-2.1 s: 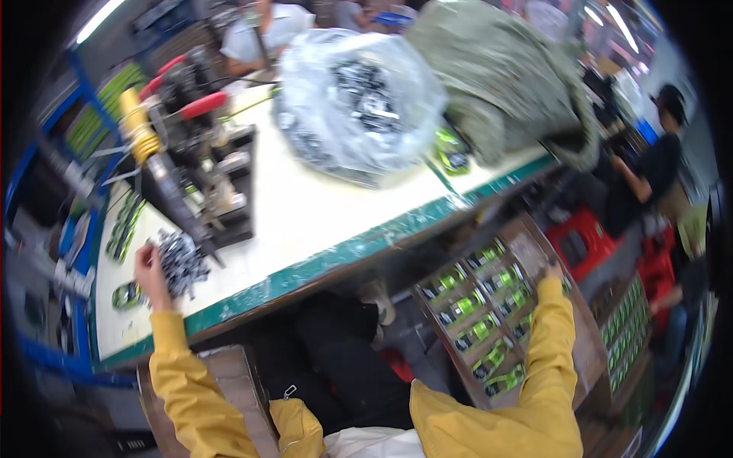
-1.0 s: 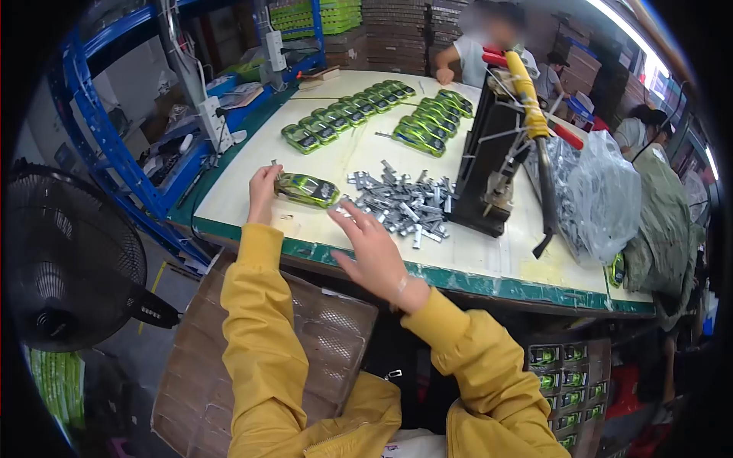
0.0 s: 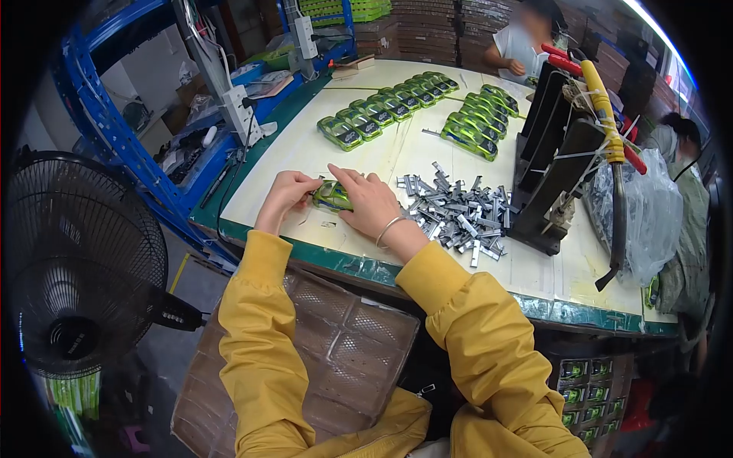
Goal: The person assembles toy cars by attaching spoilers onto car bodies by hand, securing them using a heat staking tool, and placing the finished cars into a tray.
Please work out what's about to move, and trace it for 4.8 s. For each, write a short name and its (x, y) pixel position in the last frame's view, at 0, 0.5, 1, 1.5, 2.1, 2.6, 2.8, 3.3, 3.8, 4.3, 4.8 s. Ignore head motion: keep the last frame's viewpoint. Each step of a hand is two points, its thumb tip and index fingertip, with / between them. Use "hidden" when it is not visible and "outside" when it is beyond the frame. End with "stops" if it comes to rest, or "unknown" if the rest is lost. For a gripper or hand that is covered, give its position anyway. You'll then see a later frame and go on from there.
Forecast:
green toy car body: (333, 196) (324, 201) (424, 283) (567, 333) (582, 327) (586, 326) (588, 326) (593, 326) (592, 326) (590, 327) (582, 322)
small silver spoiler: (320, 181) (312, 186) (432, 252) hidden hidden hidden hidden hidden hidden hidden hidden
small silver spoiler: hidden hidden hidden (459, 164) (465, 178) stops
left hand: (321, 181)/(314, 188) (312, 185)/(313, 194) (307, 186)/(312, 182) (457, 163)/(455, 158) (460, 177)/(458, 173) stops
right hand: (342, 212)/(336, 166) (333, 210)/(317, 180) (437, 315)/(450, 252) (601, 316)/(593, 310) (614, 305)/(609, 301) (617, 303)/(610, 299) (618, 303)/(611, 299) (621, 303)/(615, 296) (619, 304)/(614, 297) (621, 305)/(614, 299) (614, 301)/(606, 297)

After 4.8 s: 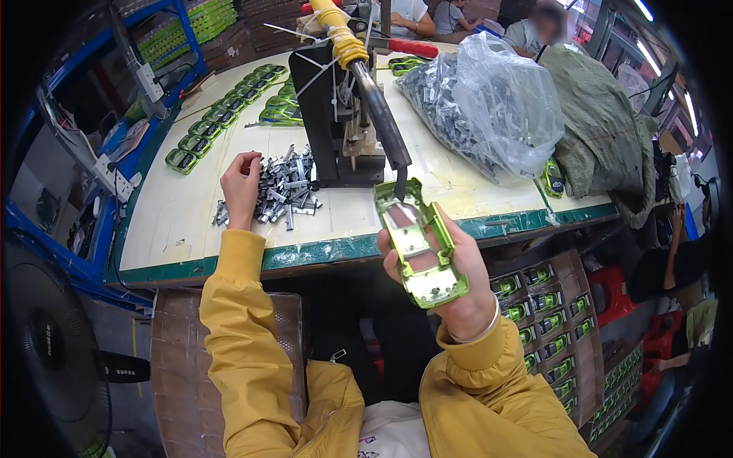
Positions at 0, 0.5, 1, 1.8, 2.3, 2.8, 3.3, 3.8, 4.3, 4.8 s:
green toy car body: (419, 243) (415, 248) (419, 248) (424, 247) (422, 249) (433, 299) (551, 376) hidden hidden hidden
clear plastic bag of spoilers: (487, 105) (487, 105) (487, 105) (487, 105) (487, 105) (487, 105) (487, 105) (487, 105) (481, 91) (475, 63)
left hand: (257, 159)/(258, 156) (257, 158)/(259, 155) (257, 159)/(258, 155) (246, 155)/(246, 149) (234, 150)/(236, 144) (225, 159)/(227, 147) (231, 157)/(231, 150) (193, 160)/(193, 148) (67, 327)/(64, 305) (92, 351)/(91, 339)
right hand: (437, 204)/(404, 205) (431, 207)/(397, 206) (434, 206)/(400, 206) (437, 206)/(404, 203) (437, 206)/(401, 204) (484, 271)/(459, 269) (586, 343)/(593, 344) (612, 278)/(628, 271) (518, 112)/(525, 102) (522, 45)/(523, 45)

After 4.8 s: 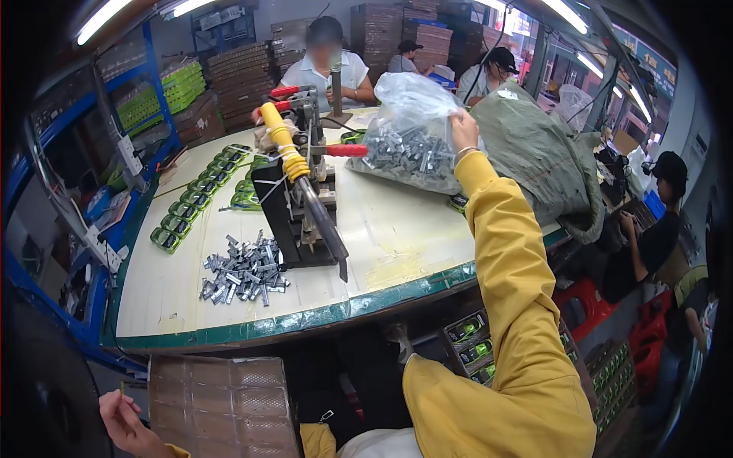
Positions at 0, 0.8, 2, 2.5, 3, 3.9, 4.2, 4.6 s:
clear plastic bag of spoilers: (412, 134) (563, 170) (195, 445) (85, 285) (111, 213) (140, 188) (137, 197) (132, 198)
left hand: (117, 402)/(117, 392) (118, 411)/(118, 405) (146, 457)/(139, 443) (30, 260)/(31, 255) (77, 179)/(71, 182) (135, 214)/(134, 209) (133, 229)/(126, 215) (154, 204)/(149, 193)
right hand: (451, 111)/(453, 109) (650, 150)/(643, 143) outside/(265, 454) (318, 421)/(302, 411) (294, 362)/(276, 339) stops

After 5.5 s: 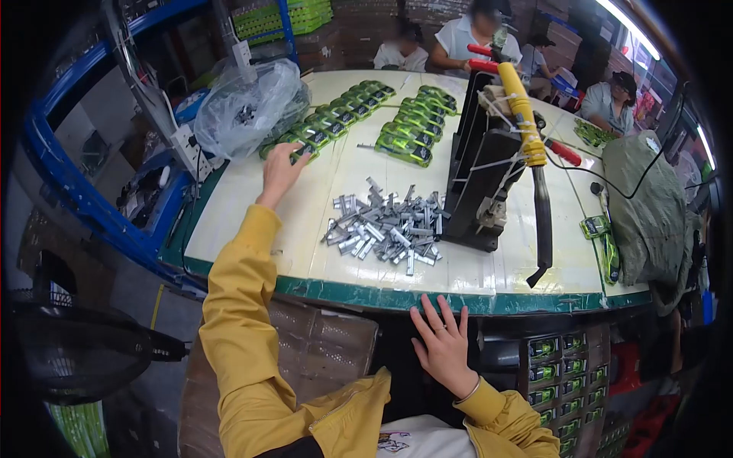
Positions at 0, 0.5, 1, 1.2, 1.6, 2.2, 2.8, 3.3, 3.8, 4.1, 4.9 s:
green toy car body: (273, 152) (273, 155) (275, 182) (269, 193) (296, 233) (298, 252) (446, 320) (475, 319) (473, 319) (473, 320) (463, 317)
green toy car body: (298, 147) (302, 143) (290, 166) (283, 175) (306, 209) (311, 224) stops
green toy car body: (310, 135) (327, 128) (304, 152) (295, 159) (311, 189) (314, 200) stops
small silver spoiler: hidden hidden hidden hidden hidden hidden (375, 238) (442, 291) (459, 290) (463, 300) (467, 298)
left hand: (310, 158)/(303, 150) (328, 123)/(321, 114) (302, 146)/(296, 135) (291, 152)/(284, 143) (305, 177)/(300, 174) (247, 228)/(255, 222) (368, 242)/(369, 236) (433, 287)/(437, 281) (458, 294)/(458, 288) (463, 300)/(458, 299) (464, 297)/(458, 298)

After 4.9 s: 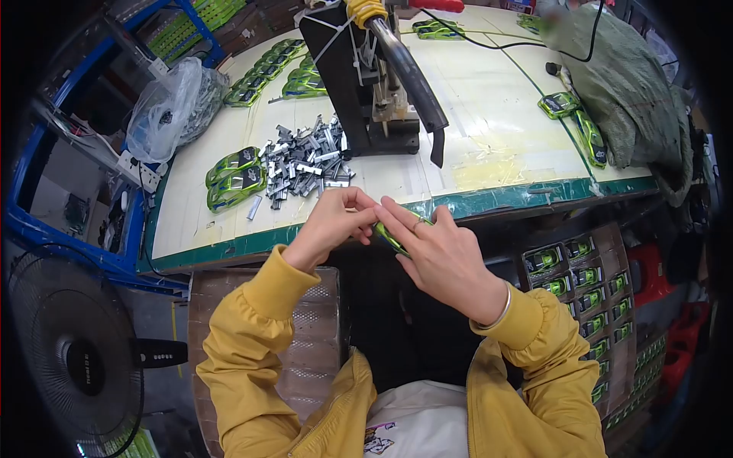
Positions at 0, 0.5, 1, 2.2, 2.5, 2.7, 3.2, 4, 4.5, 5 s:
green toy car body: (396, 235) (398, 233) (459, 258) (475, 214) (477, 214) (477, 214) (475, 215) (459, 219) stops
small silver spoiler: hidden hidden (275, 190) (282, 195) (282, 195) (282, 195) (282, 195) (280, 196) (282, 196) (300, 191)
left hand: (378, 209)/(375, 213) (375, 217)/(369, 205) (287, 179)/(284, 177) (289, 191)/(291, 186) (289, 191)/(291, 187) (290, 192)/(292, 188) (289, 192)/(291, 188) (287, 193)/(290, 188) (290, 192)/(291, 187) (314, 199)/(304, 187)
right hand: (412, 257)/(387, 207) (407, 258)/(392, 214) (475, 233)/(444, 216) (497, 176)/(461, 172) (499, 177)/(462, 172) (499, 175)/(465, 171) (499, 175)/(462, 170) (481, 177)/(440, 175) stops

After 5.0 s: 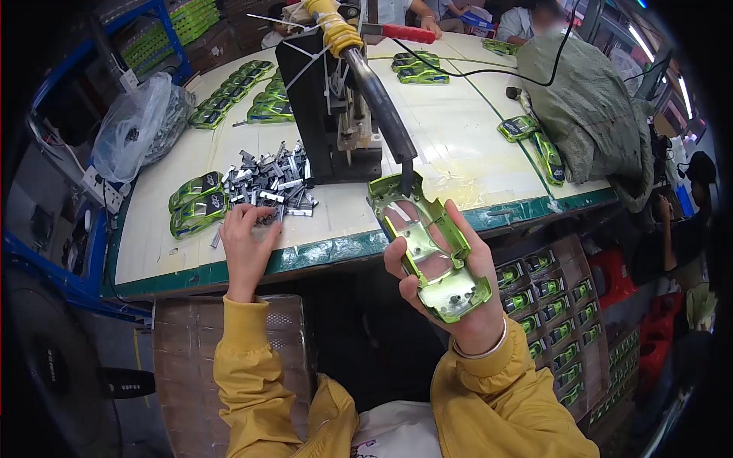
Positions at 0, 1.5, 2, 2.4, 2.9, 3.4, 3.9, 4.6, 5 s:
green toy car body: (428, 246) (459, 305) (580, 274) hidden hidden hidden hidden hidden hidden
green toy car body: (198, 214) (198, 214) (198, 214) (198, 214) (198, 214) (185, 221) (194, 227) (195, 221) (407, 271)
small silver spoiler: (265, 219) (248, 215) (250, 219) (253, 213) (166, 224) (172, 227) (168, 229) (155, 194) hidden
left hand: (278, 227)/(268, 215) (252, 216)/(251, 217) (251, 220)/(249, 220) (254, 215)/(250, 217) (163, 223)/(167, 225) (172, 220)/(172, 224) (172, 231)/(170, 235) (208, 254)/(204, 245) (229, 216)/(229, 213)
right hand: (450, 204)/(412, 207) (477, 267)/(445, 275) (578, 267)/(584, 267) (568, 266)/(574, 267) (495, 283)/(491, 274) (208, 249)/(174, 226) (192, 245)/(162, 227) (175, 243)/(163, 194) (423, 237)/(388, 236)

